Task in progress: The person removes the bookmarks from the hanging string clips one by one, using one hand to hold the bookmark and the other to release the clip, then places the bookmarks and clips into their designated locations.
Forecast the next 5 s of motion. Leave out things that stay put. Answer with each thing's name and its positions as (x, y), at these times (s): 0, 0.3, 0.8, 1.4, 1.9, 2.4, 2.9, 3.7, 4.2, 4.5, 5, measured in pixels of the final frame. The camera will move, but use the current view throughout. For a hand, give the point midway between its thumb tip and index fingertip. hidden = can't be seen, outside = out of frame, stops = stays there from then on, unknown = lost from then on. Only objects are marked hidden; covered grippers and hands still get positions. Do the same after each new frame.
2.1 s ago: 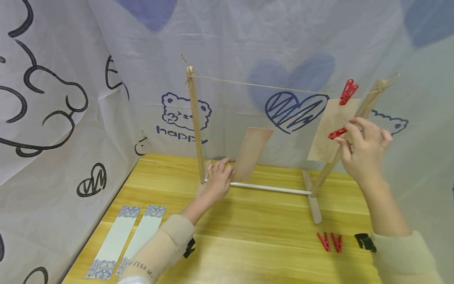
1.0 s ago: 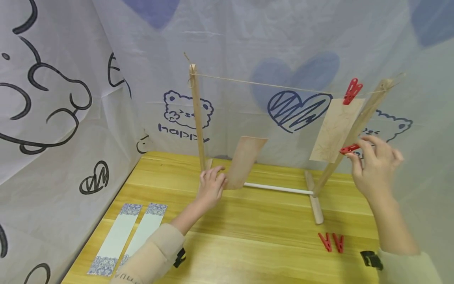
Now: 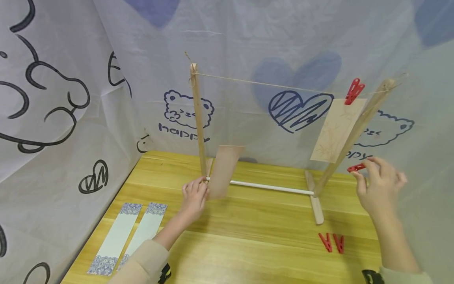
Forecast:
pink bookmark: (224, 171) (219, 174) (212, 180) (202, 186) (197, 192) (191, 199) (189, 208) (184, 217) (181, 221) (181, 225) (179, 229)
red clothespin: (357, 167) (358, 173) (358, 184) (358, 194) (358, 203) (359, 209) (358, 215) (357, 223) (356, 231) (358, 237) (357, 244)
left hand: (209, 188) (205, 191) (200, 196) (190, 201) (186, 206) (180, 214) (176, 222) (173, 230) (170, 234) (169, 237) (167, 241)
right hand: (350, 165) (350, 170) (350, 181) (350, 191) (350, 198) (350, 206) (349, 210) (346, 217) (346, 224) (346, 227) (346, 229)

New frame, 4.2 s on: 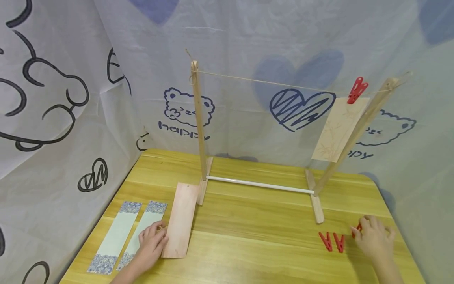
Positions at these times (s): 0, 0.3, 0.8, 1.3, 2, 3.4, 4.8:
pink bookmark: (182, 220) (181, 224) (180, 228) (177, 235) (175, 238) stops
red clothespin: (357, 230) (358, 236) (358, 243) (355, 248) (354, 251) hidden hidden
left hand: (170, 232) (169, 235) (167, 240) (165, 244) (162, 248) stops
right hand: (347, 223) (347, 226) (346, 228) (345, 231) stops

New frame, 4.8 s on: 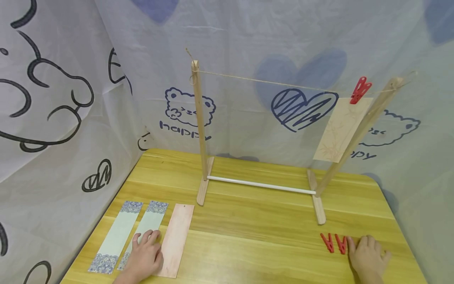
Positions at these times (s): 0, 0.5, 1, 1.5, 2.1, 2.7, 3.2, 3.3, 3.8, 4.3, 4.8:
left hand: (161, 247) (162, 247) (167, 236) (176, 222) (194, 199) (210, 180) (224, 168) (227, 165) (244, 159) (264, 154) (278, 148)
right hand: (348, 235) (349, 235) (353, 229) (352, 218) (359, 197) (365, 176) (366, 161) (366, 158) (370, 140) (375, 126) (379, 113)

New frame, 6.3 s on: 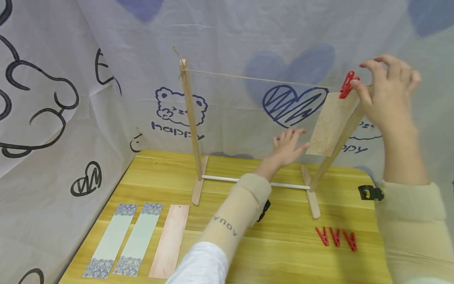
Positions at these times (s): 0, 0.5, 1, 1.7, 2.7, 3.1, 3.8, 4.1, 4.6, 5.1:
beige bookmark: (333, 124) (333, 124) (333, 125) (335, 128) (335, 128) (335, 128) (333, 128) (329, 128) (326, 131) (324, 142)
red clothespin: (348, 85) (348, 85) (347, 85) (347, 86) (348, 87) (350, 85) (355, 78) (359, 76) (364, 78) (368, 88)
left hand: (302, 137) (308, 135) (310, 138) (311, 145) unknown
right hand: (352, 75) (347, 74) (343, 75) (343, 76) (343, 77) (344, 77) (351, 70) (354, 68) (361, 69) (365, 80)

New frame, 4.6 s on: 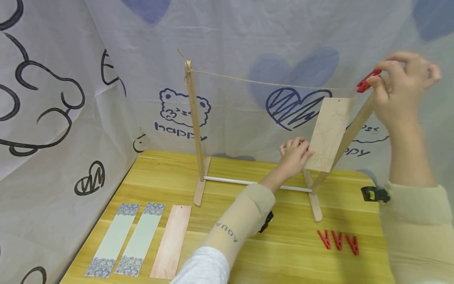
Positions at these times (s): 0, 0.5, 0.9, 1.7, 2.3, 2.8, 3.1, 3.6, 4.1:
beige bookmark: (329, 134) (327, 145) (322, 149) (301, 158) (290, 165) (280, 171) (276, 175) (269, 180) (259, 185)
red clothespin: (368, 81) (373, 91) (374, 97) (375, 113) (378, 128) (378, 140) (378, 146) (378, 157) (379, 168)
left hand: (306, 152) (302, 159) (295, 163) (280, 172) (269, 179) (262, 183) (258, 187) (252, 192) (244, 198)
right hand: (365, 72) (370, 83) (369, 90) (371, 109) (371, 124) (369, 136) (367, 143) (366, 154) (366, 165)

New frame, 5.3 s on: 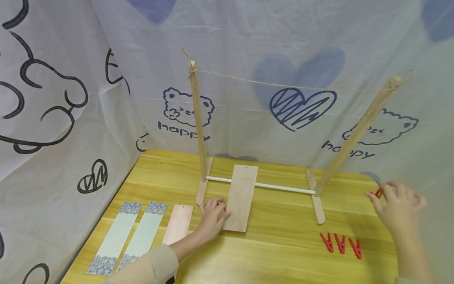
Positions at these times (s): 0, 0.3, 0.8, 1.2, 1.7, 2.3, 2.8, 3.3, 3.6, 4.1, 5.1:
beige bookmark: (240, 198) (237, 201) (233, 207) (228, 214) (222, 221) (216, 229) (211, 237) (210, 241) stops
red clothespin: (379, 193) (377, 201) (377, 211) (377, 219) (379, 225) (378, 232) (378, 236) (377, 239) (376, 240) (375, 243) hidden
left hand: (228, 210) (225, 213) (221, 219) (217, 224) (211, 230) (206, 238) (201, 244) (199, 248) (199, 249) stops
right hand: (365, 190) (362, 197) (362, 205) (361, 212) (364, 219) (362, 222) (361, 227) (361, 232) (359, 231) (358, 231) (358, 239)

